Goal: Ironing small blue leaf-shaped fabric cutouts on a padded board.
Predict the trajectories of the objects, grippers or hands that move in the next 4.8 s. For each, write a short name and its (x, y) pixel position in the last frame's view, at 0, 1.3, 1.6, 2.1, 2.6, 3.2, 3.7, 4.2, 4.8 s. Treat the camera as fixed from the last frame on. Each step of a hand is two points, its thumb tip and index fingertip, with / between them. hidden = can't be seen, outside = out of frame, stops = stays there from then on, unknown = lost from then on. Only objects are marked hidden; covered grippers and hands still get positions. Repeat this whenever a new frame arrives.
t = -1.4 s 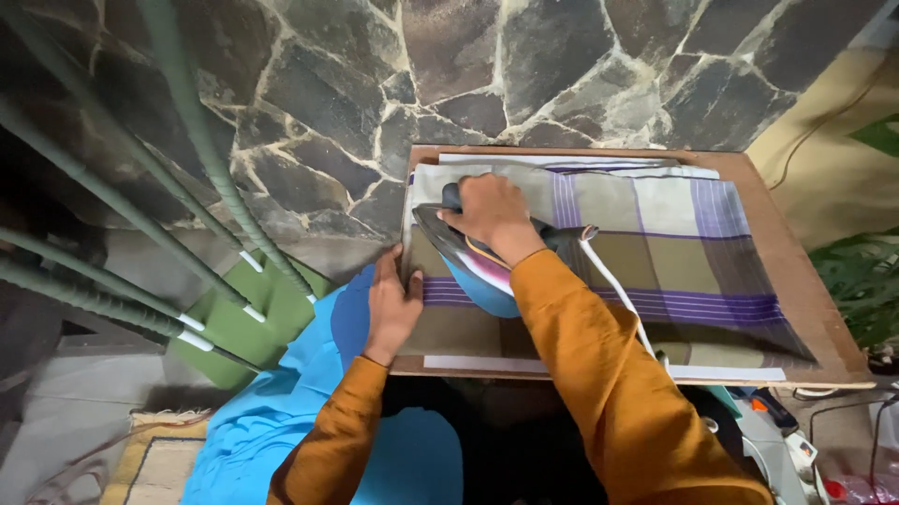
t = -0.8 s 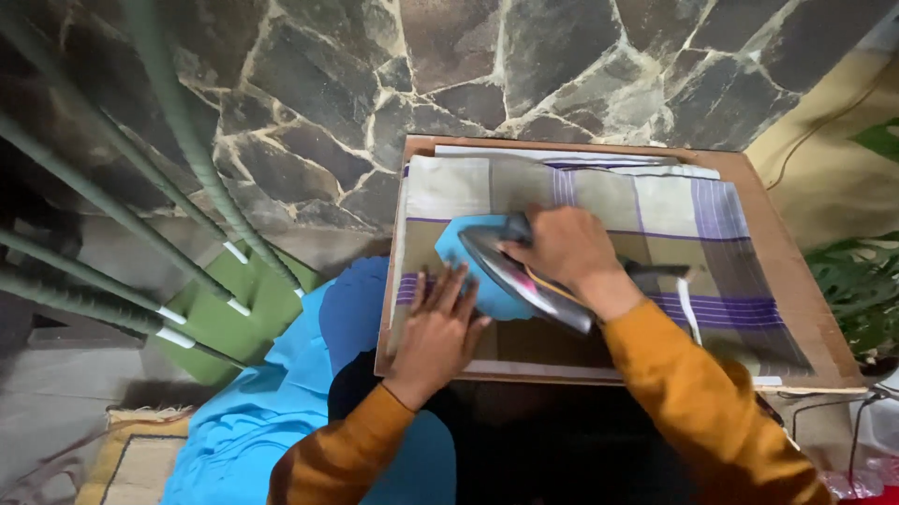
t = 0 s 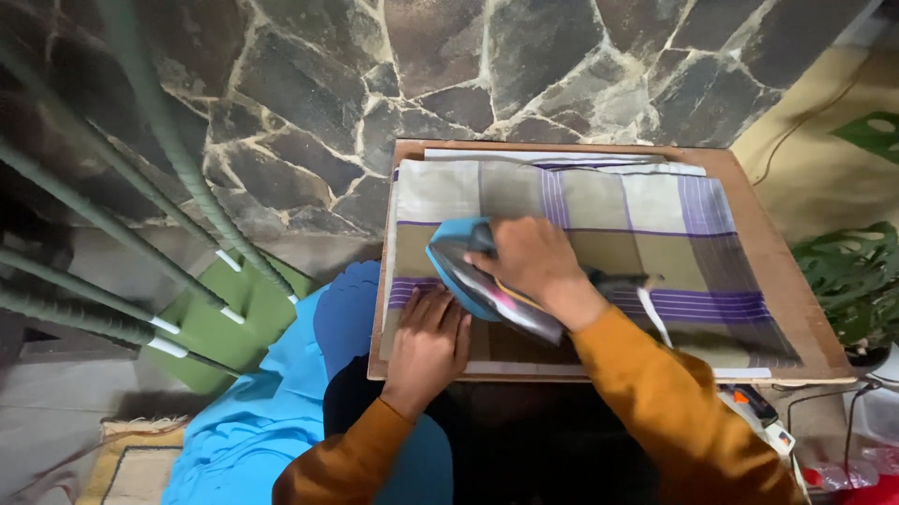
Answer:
grey and pink electric iron: (503, 283) (497, 237) (547, 276) (540, 234) (481, 229) (504, 278) (514, 286) (533, 287) (480, 240)
left hand: (469, 315)/(462, 301) (493, 305)/(457, 267) (493, 306)/(458, 266) (493, 306)/(460, 265) (485, 306)/(448, 256) (408, 286)/(380, 256) (389, 294)/(371, 266) stops
right hand: (474, 258)/(506, 248) (461, 215)/(490, 199) (518, 259)/(543, 234) (510, 212)/(537, 193) (444, 212)/(473, 196) (470, 268)/(493, 245) (477, 277)/(499, 251) (501, 283)/(525, 250) (440, 212)/(472, 197)

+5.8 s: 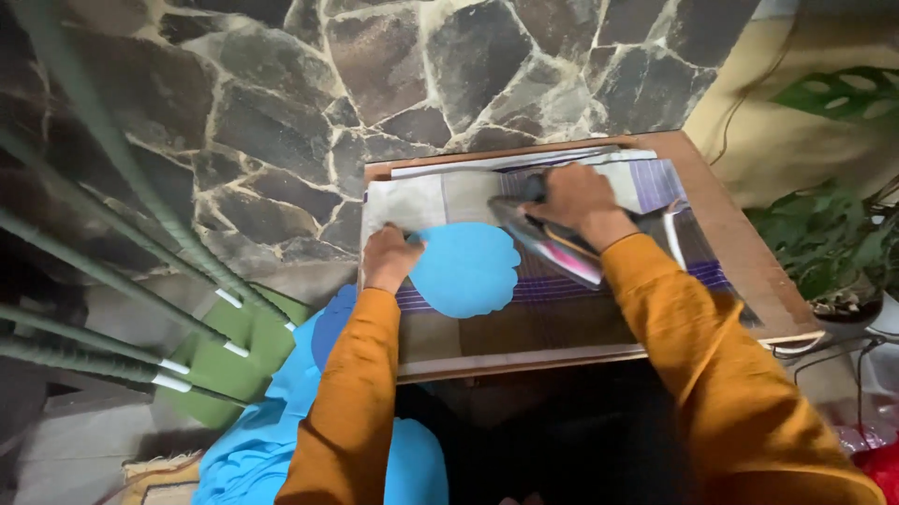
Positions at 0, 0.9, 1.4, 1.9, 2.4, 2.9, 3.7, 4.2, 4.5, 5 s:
grey and pink electric iron: (558, 233) (602, 228) (585, 246) (495, 237) (521, 299) (488, 309) (520, 245) (549, 231) (579, 234) (628, 225)
light blue scalloped fabric cutout: (464, 269) (491, 234) (487, 270) (487, 270) (487, 270) (487, 270) (487, 270) (487, 270) (503, 268) (510, 195)
left hand: (421, 240)/(398, 241) (521, 270)/(525, 263) (443, 306)/(440, 287) (452, 322)/(450, 299) (435, 312)/(430, 307) (406, 301)/(402, 296) (499, 290)/(466, 255) (497, 287)/(463, 256) (473, 250)/(444, 225) (484, 168)/(486, 162)
right hand: (523, 211)/(554, 193) (576, 200)/(605, 183) (536, 220)/(572, 206) (461, 217)/(488, 197) (487, 277)/(517, 256) (453, 296)/(476, 273) (491, 221)/(518, 201) (520, 205)/(550, 188) (553, 202)/(581, 186) (600, 196)/(632, 187)

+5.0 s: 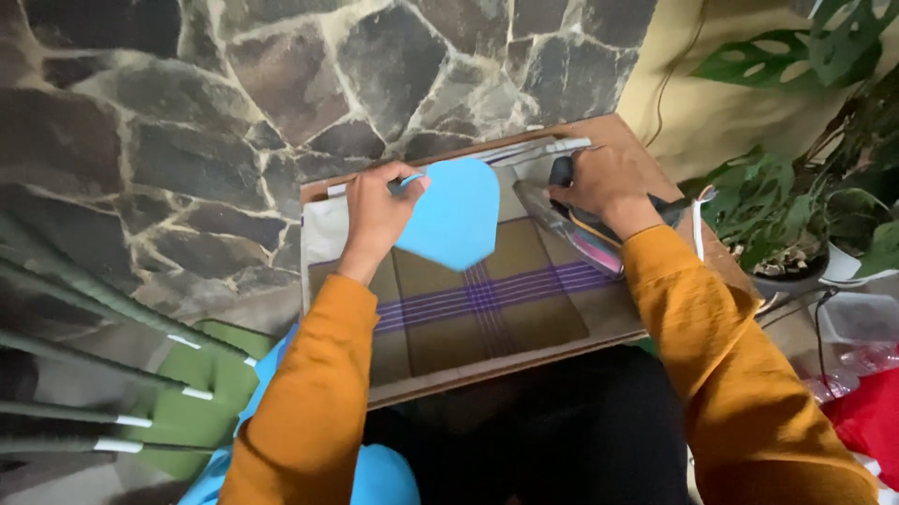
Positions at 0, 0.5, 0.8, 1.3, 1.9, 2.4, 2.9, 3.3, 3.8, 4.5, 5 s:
grey and pink electric iron: (583, 220) (586, 217) (565, 245) (486, 222) (498, 279) (468, 309) (477, 301) (515, 237) (552, 209) (547, 210) (508, 225)
light blue scalloped fabric cutout: (449, 212) (461, 275) (460, 288) (460, 288) (460, 288) (460, 288) (460, 288) (457, 287) (462, 284) (417, 277) (375, 305)
left hand: (421, 186)/(422, 180) (434, 310)/(444, 317) (439, 345)/(443, 326) (447, 367)/(445, 331) (445, 364)/(433, 347) (322, 309)/(324, 288) (356, 250)/(358, 245) (410, 265)/(391, 269) (417, 265)/(412, 264) (383, 253)/(376, 250) (391, 356)/(383, 333)
right hand: (550, 194)/(582, 180) (550, 190)/(584, 173) (513, 228)/(548, 210) (451, 208)/(480, 185) (463, 274)/(499, 259) (427, 307)/(451, 277) (438, 294)/(465, 267) (484, 214)/(510, 189) (518, 187)/(543, 160) (520, 179)/(526, 140) (460, 211)/(496, 191)

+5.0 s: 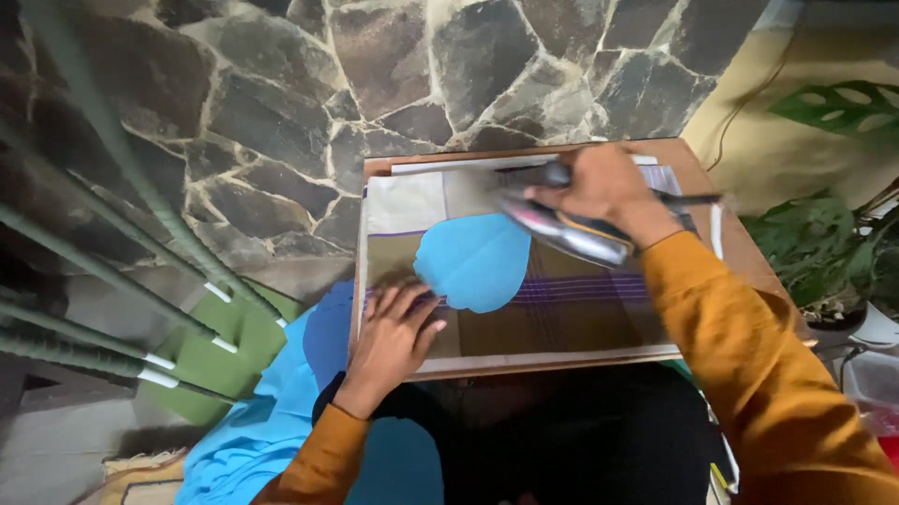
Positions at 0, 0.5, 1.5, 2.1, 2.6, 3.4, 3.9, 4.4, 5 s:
grey and pink electric iron: (576, 220) (496, 255) (491, 235) (500, 254) (555, 231) (451, 241) (523, 306) (505, 230) (530, 270)
left hand: (446, 324)/(438, 302) (397, 307)/(381, 284) (393, 307)/(382, 289) (393, 309)/(382, 293) (393, 307)/(381, 287) (389, 304)/(375, 284) (394, 305)/(368, 276) (459, 294)/(432, 260) (482, 302)/(446, 267)
right hand: (534, 198)/(568, 186) (481, 267)/(501, 242) (458, 239)/(485, 215) (484, 270)/(498, 244) (523, 240)/(550, 218) (408, 226)/(436, 213) (479, 302)/(506, 273) (470, 211)/(503, 196) (497, 248)/(535, 236)

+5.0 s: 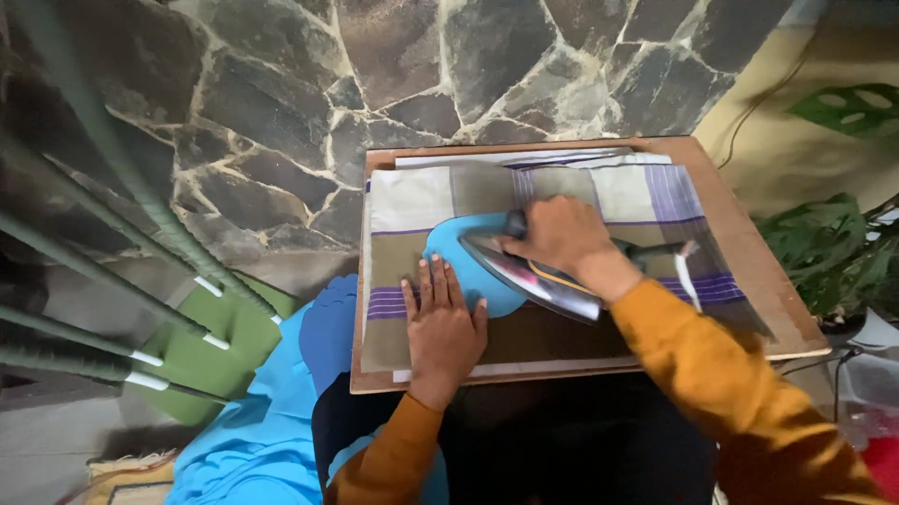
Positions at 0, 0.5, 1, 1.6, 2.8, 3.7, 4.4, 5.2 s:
grey and pink electric iron: (537, 271) (506, 279) (464, 286) (540, 238) (667, 229) (667, 229) (627, 220) (509, 268)
light blue scalloped fabric cutout: (475, 265) (475, 265) (475, 265) (491, 270) (481, 197) (509, 249) (504, 256) (468, 280)
left hand: (484, 303)/(447, 265) (393, 295)/(372, 266) (387, 296)/(367, 276) (450, 242)/(428, 249) (410, 226)/(406, 225) (457, 254)/(450, 257) (522, 300)/(511, 265) (425, 285)/(396, 254)
right hand: (501, 246)/(540, 233) (461, 257)/(500, 247) (421, 266)/(456, 249) (496, 210)/(532, 196) (519, 170)/(527, 185) (531, 203)/(532, 187) (615, 182)/(623, 157) (491, 228)/(506, 203)

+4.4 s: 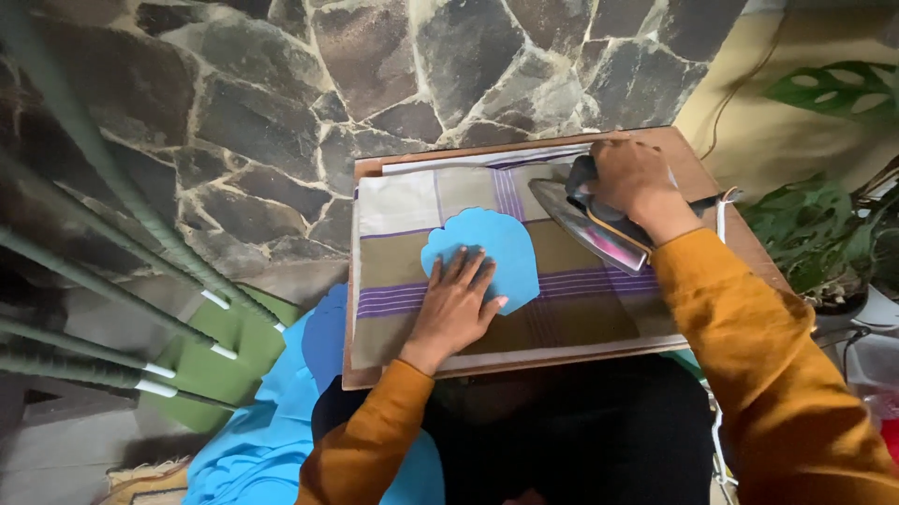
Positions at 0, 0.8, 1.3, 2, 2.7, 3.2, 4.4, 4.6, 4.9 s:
grey and pink electric iron: (601, 219) (490, 268) (474, 258) (464, 239) (444, 273) (479, 273) (539, 241) (563, 231) (570, 228)
light blue scalloped fabric cutout: (485, 257) (453, 281) (453, 281) (453, 281) (453, 281) (453, 281) (479, 258) (480, 256) (478, 246)
left hand: (504, 298)/(493, 266) (412, 288)/(385, 261) (409, 290)/(381, 263) (406, 291)/(379, 263) (393, 291)/(365, 262) (394, 290)/(367, 259) (429, 239)/(424, 240) (432, 241)/(428, 240) (427, 234)/(422, 236)
right hand: (590, 183)/(596, 160) (473, 232)/(487, 207) (454, 223)/(475, 202) (444, 206)/(469, 187) (417, 240)/(437, 213) (456, 239)/(475, 215) (513, 208)/(534, 190) (534, 193)/(563, 176) (546, 188)/(574, 171)

